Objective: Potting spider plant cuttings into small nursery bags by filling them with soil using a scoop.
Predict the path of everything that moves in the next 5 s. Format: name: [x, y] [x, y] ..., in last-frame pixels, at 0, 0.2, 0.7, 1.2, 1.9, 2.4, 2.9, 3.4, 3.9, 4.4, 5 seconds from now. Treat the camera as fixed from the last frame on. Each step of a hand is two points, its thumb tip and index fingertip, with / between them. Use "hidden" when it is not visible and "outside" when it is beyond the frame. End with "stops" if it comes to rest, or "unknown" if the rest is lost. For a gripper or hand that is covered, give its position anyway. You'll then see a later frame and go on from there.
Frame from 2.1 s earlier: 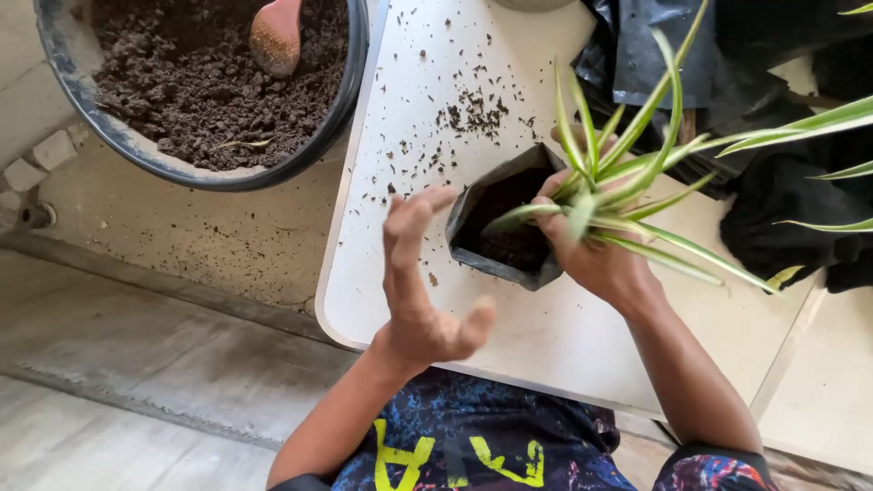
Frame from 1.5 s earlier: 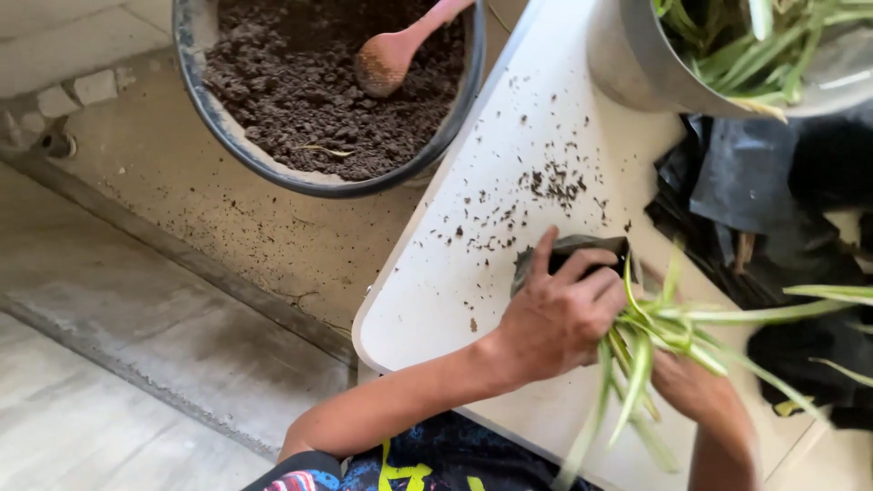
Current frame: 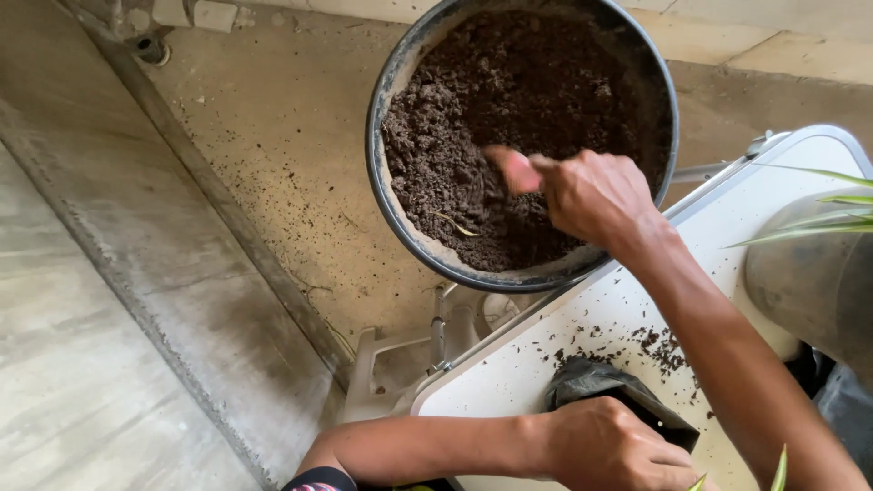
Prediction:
spider plant cutting: [723, 484] outside outside outside outside outside outside outside outside outside outside
pink plastic scoop: [518, 169] [521, 193] [583, 177] [693, 431] [702, 480] [654, 460] [642, 454] [685, 471] outside outside [716, 486]
left hand: [680, 474]/[686, 478] [674, 468]/[693, 486] outside outside outside outside outside outside outside outside outside
right hand: [558, 170]/[539, 163] [540, 193]/[525, 176] [621, 196]/[608, 167] [721, 482]/[743, 431] outside outside/[700, 474] outside/[692, 481] outside/[729, 484] outside outside outside

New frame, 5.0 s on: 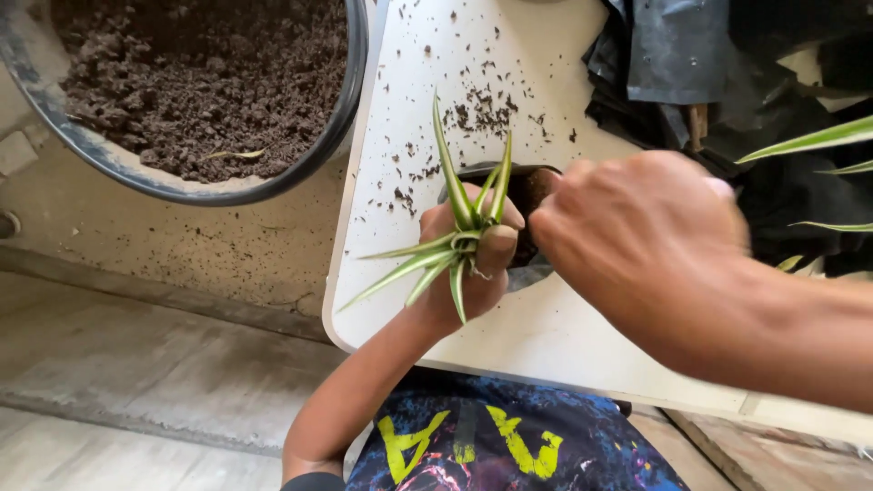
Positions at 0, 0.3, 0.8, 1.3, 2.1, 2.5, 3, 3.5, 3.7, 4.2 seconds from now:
spider plant cutting: [467, 241] [455, 238] [470, 240] [486, 258] [492, 306] [492, 300] [500, 261] [556, 198] [557, 193] [561, 218]
pink plastic scoop: [542, 191] [542, 222] [562, 229] [565, 222] [540, 207] [526, 202] [573, 234] [554, 284] [540, 282] [588, 259]
left hand: [511, 226]/[516, 236] [490, 221]/[499, 244] [509, 227]/[515, 232] [529, 257]/[528, 239] [538, 318]/[528, 301] [531, 307]/[524, 294] [570, 258]/[519, 280] [623, 183]/[609, 172] [623, 178]/[598, 187] [631, 231]/[617, 209]
right hand: [609, 215]/[626, 260] [623, 242]/[624, 263] [639, 262]/[620, 257] [638, 235]/[613, 235] [637, 222]/[590, 218] [602, 219]/[596, 238] [645, 261]/[646, 275] [637, 320]/[570, 292] [607, 302]/[542, 277] [639, 253]/[643, 276]

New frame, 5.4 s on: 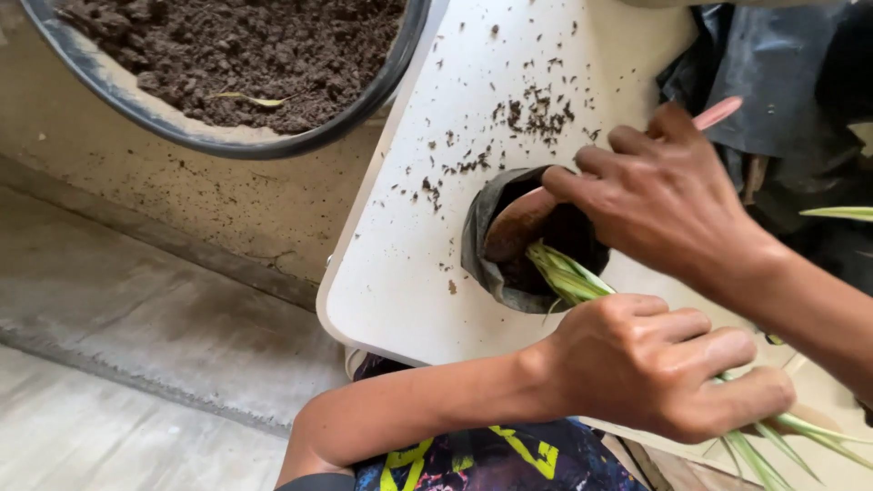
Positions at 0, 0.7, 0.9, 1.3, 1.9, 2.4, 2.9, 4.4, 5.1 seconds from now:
spider plant cutting: [668, 361] [633, 346] [636, 348] [638, 368] [582, 243] [626, 304] [570, 290] [580, 291] [588, 304]
pink plastic scoop: [529, 215] [542, 234] [533, 237] [544, 213] [673, 152] [626, 42] outside outside outside
left hand: [778, 358]/[737, 388] [761, 399]/[715, 407] [753, 388]/[711, 409] [753, 413]/[739, 405] [601, 285]/[565, 203] [641, 301]/[682, 278] [584, 306]/[619, 268] [599, 270]/[633, 262] [601, 299]/[636, 277]
right hand: [597, 174]/[574, 183] [615, 245]/[595, 232] [610, 250]/[579, 230] [582, 246]/[575, 206] [713, 188]/[688, 158] [662, 134]/[705, 16] outside outside outside

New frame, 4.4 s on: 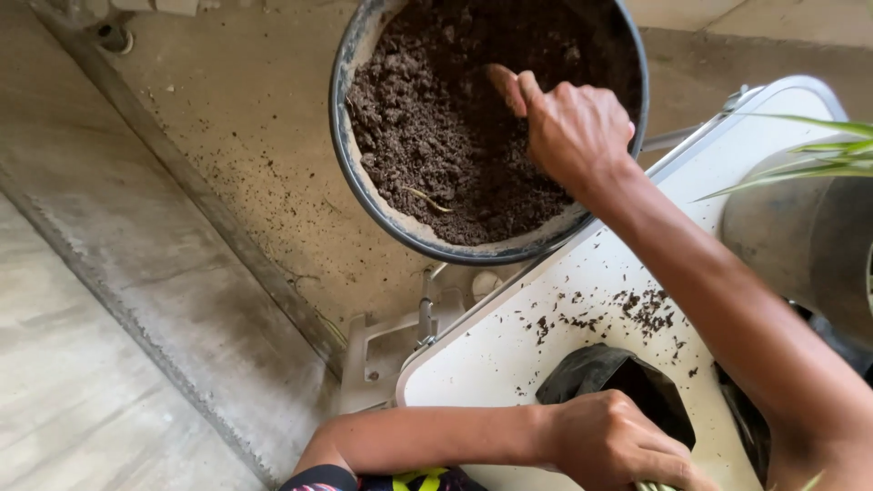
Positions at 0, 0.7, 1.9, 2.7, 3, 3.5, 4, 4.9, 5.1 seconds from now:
spider plant cutting: [655, 486] outside outside outside outside outside outside outside outside
pink plastic scoop: [509, 89] [520, 80] [554, 145] [610, 205] [724, 356] [672, 419] [658, 437] [648, 433] [642, 422]
left hand: [677, 475]/[712, 485] outside outside outside outside outside outside outside outside
right hand: [557, 107]/[538, 81] [571, 119]/[545, 72] [590, 155]/[564, 131] [652, 224]/[629, 185] [763, 390]/[750, 337] [713, 475]/[709, 419] [708, 483]/[697, 446] outside/[683, 433] outside/[678, 430]

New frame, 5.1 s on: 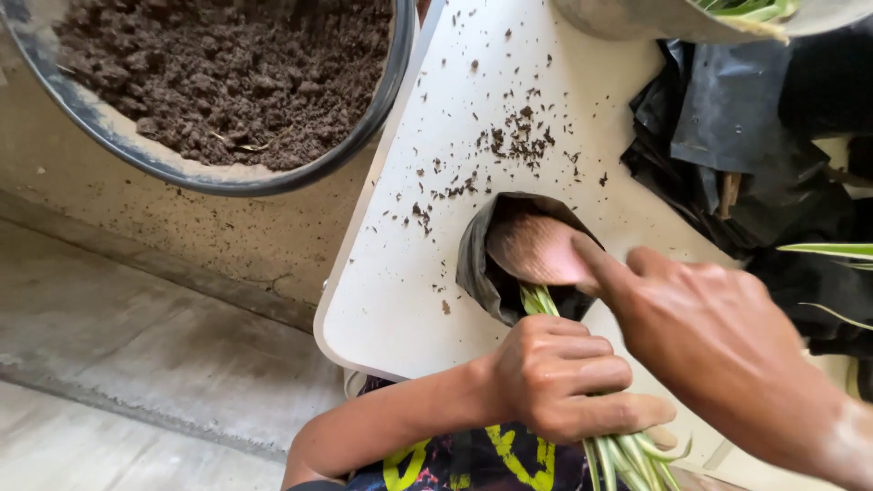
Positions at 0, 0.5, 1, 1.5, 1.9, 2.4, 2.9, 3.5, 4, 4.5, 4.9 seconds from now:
spider plant cutting: [600, 423] [584, 423] [554, 398] [562, 330] [590, 280] [613, 309] [587, 350] [583, 358] [581, 364] [572, 343] [541, 306]
pink plastic scoop: [548, 252] [565, 263] [570, 249] [596, 270] [603, 296] [637, 280] [572, 240] [585, 255] [592, 255] [607, 266] [668, 272]
left hand: [658, 412]/[668, 406] [649, 445]/[658, 405] [608, 394]/[613, 375] [618, 328]/[617, 312] [668, 269]/[665, 249] [693, 309]/[684, 282] [656, 365]/[632, 324] [653, 385]/[622, 338] [651, 379]/[630, 344] [643, 358]/[631, 329] [577, 310]/[570, 297]
right hand: [625, 303]/[584, 241] [640, 325]/[595, 261] [652, 297]/[604, 251] [669, 325]/[619, 251] [675, 339]/[662, 330] [686, 312]/[663, 294] [616, 275]/[611, 264] [643, 314]/[620, 266] [649, 305]/[627, 271] [683, 311]/[645, 277] [692, 328]/[687, 281]

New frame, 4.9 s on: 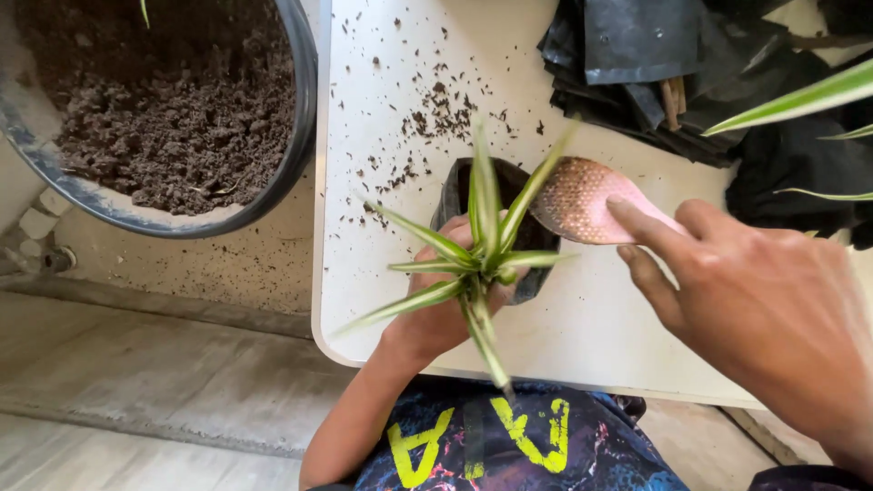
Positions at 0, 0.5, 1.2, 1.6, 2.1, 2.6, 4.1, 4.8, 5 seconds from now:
spider plant cutting: [482, 267] [566, 189] [529, 276] [595, 319] [574, 336] [582, 343] [545, 354] [516, 312] [484, 275]
pink plastic scoop: [596, 203] [518, 303] [650, 225] [502, 206] [510, 203] [491, 220] [465, 219] [500, 206] [488, 194]
left hand: [518, 263]/[507, 252] [636, 194]/[639, 150] [564, 272]/[539, 240] [605, 279]/[645, 262] [619, 292]/[637, 296] [604, 299]/[643, 308] [580, 339]/[612, 321] [559, 314]/[559, 269] [565, 308]/[526, 215]
right hand: [632, 253]/[619, 206] [593, 349]/[528, 297] [697, 256]/[690, 176] [583, 160]/[538, 172] [561, 199]/[522, 173] [521, 224]/[514, 198] [532, 223]/[505, 219] [538, 237]/[508, 207] [529, 208]/[543, 194]

